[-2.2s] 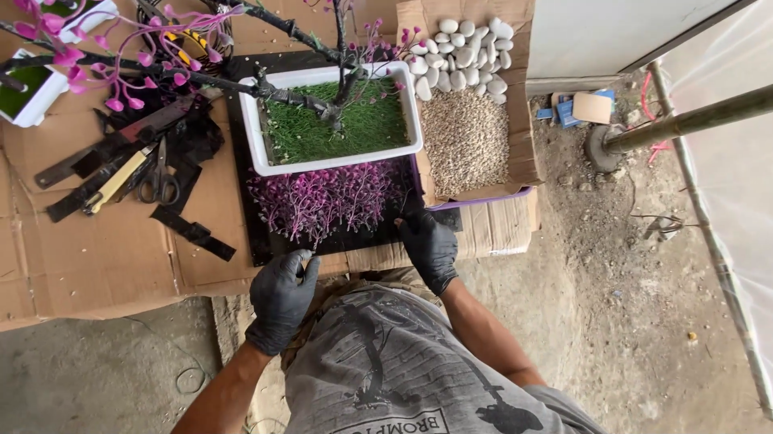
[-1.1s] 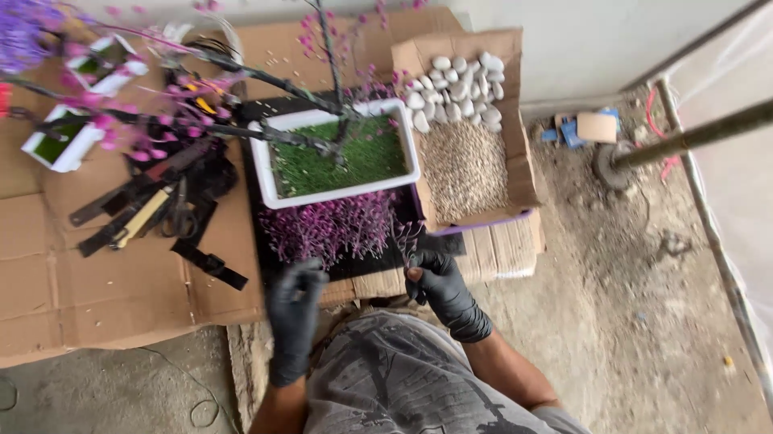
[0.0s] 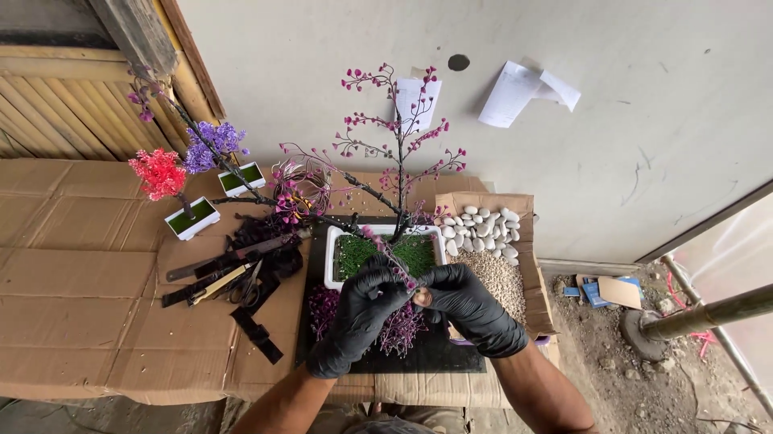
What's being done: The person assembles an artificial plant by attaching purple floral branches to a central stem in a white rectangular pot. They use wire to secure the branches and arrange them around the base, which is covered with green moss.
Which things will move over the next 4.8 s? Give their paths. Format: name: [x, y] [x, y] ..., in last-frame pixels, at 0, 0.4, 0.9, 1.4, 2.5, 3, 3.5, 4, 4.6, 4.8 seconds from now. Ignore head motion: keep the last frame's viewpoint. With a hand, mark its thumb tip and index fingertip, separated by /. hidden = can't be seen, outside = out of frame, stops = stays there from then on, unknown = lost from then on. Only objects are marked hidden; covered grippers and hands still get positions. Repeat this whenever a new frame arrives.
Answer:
purple floral sprig: [386, 254] [396, 148] [346, 134] [343, 142] [341, 141] [339, 138] [334, 140] [336, 144] [336, 148] [331, 151]
left hand: [407, 287]/[408, 279] [392, 245]/[384, 220] [379, 217]/[384, 199] [378, 194]/[377, 189] [376, 195]/[375, 194] [376, 193]/[371, 193] [378, 194]/[369, 193] [383, 197]/[371, 195] [378, 195]/[370, 194] [377, 197]/[370, 194]
right hand: [415, 299]/[413, 294] [414, 203]/[415, 204] [368, 171]/[372, 161] [365, 170]/[370, 167] [363, 173]/[367, 168] [363, 181]/[364, 173] stops

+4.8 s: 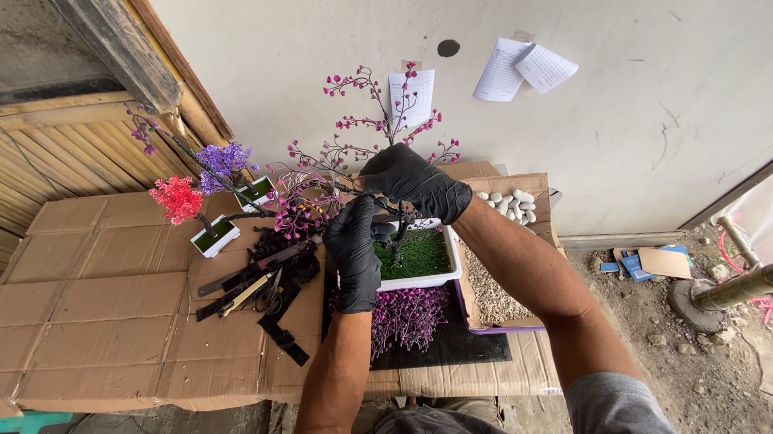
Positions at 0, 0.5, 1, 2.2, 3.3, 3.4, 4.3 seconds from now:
left hand: [370, 199]/[364, 197] [372, 207]/[368, 200] [359, 285]/[363, 272] [322, 371]/[324, 362] [324, 373]/[329, 364] [331, 376]/[335, 366] [359, 344]/[354, 341]
right hand: [350, 185]/[359, 177] [362, 179]/[370, 177] [429, 195]/[427, 197] [385, 144]/[394, 149] [413, 192]/[420, 184] [431, 222]/[434, 218] [390, 353]/[389, 358]

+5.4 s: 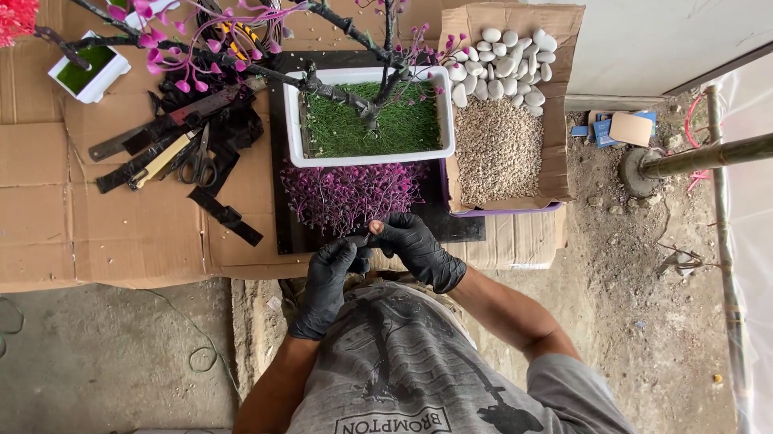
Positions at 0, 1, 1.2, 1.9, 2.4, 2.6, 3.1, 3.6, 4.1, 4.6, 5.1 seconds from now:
purple floral sprig: [377, 205] [393, 217] [395, 216] [414, 194] [520, 137] [561, 89] outside outside outside outside outside
left hand: [355, 240]/[363, 235] [384, 255]/[379, 250] [386, 255]/[382, 250] [375, 211]/[375, 199] [360, 95]/[353, 41] [344, 55]/outside [354, 39]/[350, 1] [364, 42]/[349, 17] [365, 36]/[355, 20] [381, 45]/[375, 23] [360, 44]/[375, 32]
right hand: [368, 222]/[372, 229] [379, 245]/[384, 255] [382, 245]/[386, 253] [394, 232]/[404, 239] [461, 189]/[469, 186] [473, 151]/[482, 151] [415, 22]/[425, 24] [395, 4]/[408, 6] [410, 19]/[423, 14] [399, 9]/[416, 1] [382, 13]/[393, 1]

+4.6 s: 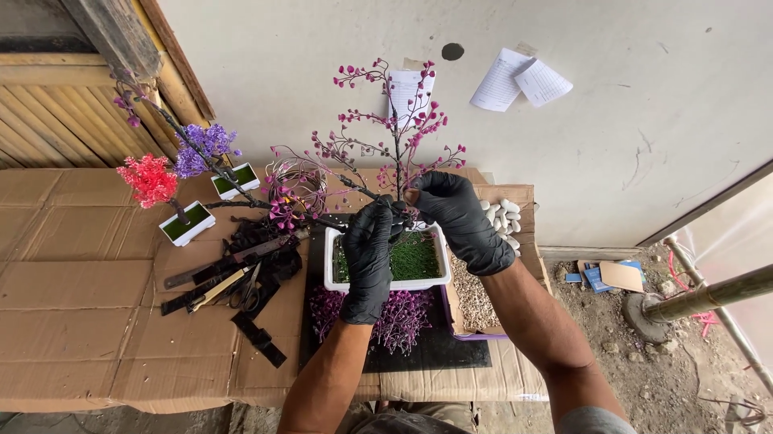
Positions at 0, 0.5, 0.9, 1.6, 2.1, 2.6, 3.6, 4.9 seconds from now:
purple floral sprig: [423, 140] [418, 142] [411, 145] [367, 142] [385, 137] [397, 218] [348, 207] [327, 207]
left hand: [390, 209]/[387, 199] [378, 210]/[387, 204] [379, 210]/[383, 200] [388, 212]/[384, 204] [388, 218]/[386, 209] [412, 257]/[414, 244] [359, 213]/[370, 208] [369, 212]/[386, 197]
right hand: [400, 193]/[409, 189] [391, 194]/[396, 189] [390, 189]/[396, 183] [380, 190]/[385, 185] [392, 182]/[394, 178] [416, 248]/[414, 238] [395, 215]/[392, 205] [391, 211]/[393, 209]

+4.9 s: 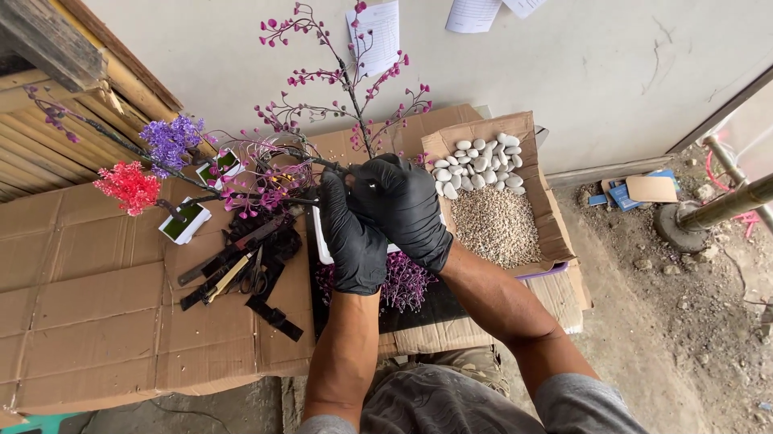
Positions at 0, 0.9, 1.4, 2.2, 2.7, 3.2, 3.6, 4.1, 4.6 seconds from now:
left hand: [336, 179]/[354, 158] [333, 188]/[342, 172] [334, 163]/[354, 156] [345, 173]/[338, 164] [352, 181]/[339, 167] [342, 221]/[338, 210] [293, 218]/[293, 200] [302, 206]/[310, 187] [289, 214]/[289, 206]
right hand: [351, 175]/[354, 172] [361, 178]/[358, 171] [361, 183]/[350, 169] [349, 182]/[347, 169] [349, 180]/[349, 165] [332, 175]/[334, 179] [319, 175]/[335, 183] [313, 177]/[331, 182] [321, 181]/[329, 189]

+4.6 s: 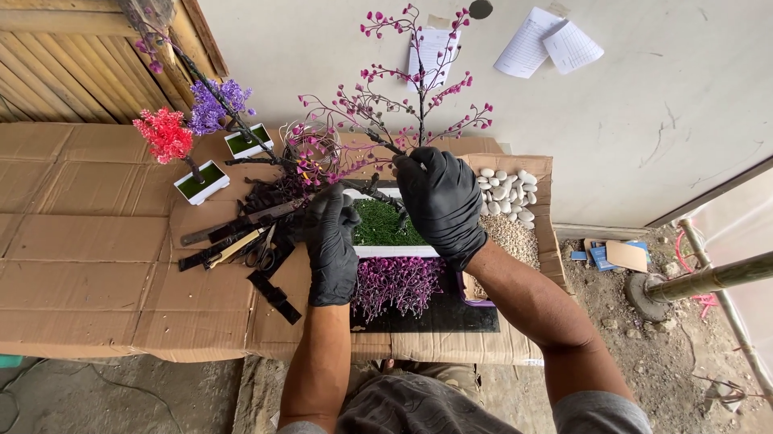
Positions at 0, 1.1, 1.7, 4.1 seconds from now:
left hand: [337, 191]/[336, 184] [345, 187]/[318, 177] [355, 210]/[353, 201] [247, 320]/[220, 336]
right hand: [402, 161]/[407, 170] [379, 154]/[384, 170] [437, 311]/[435, 308] [438, 326]/[447, 338]

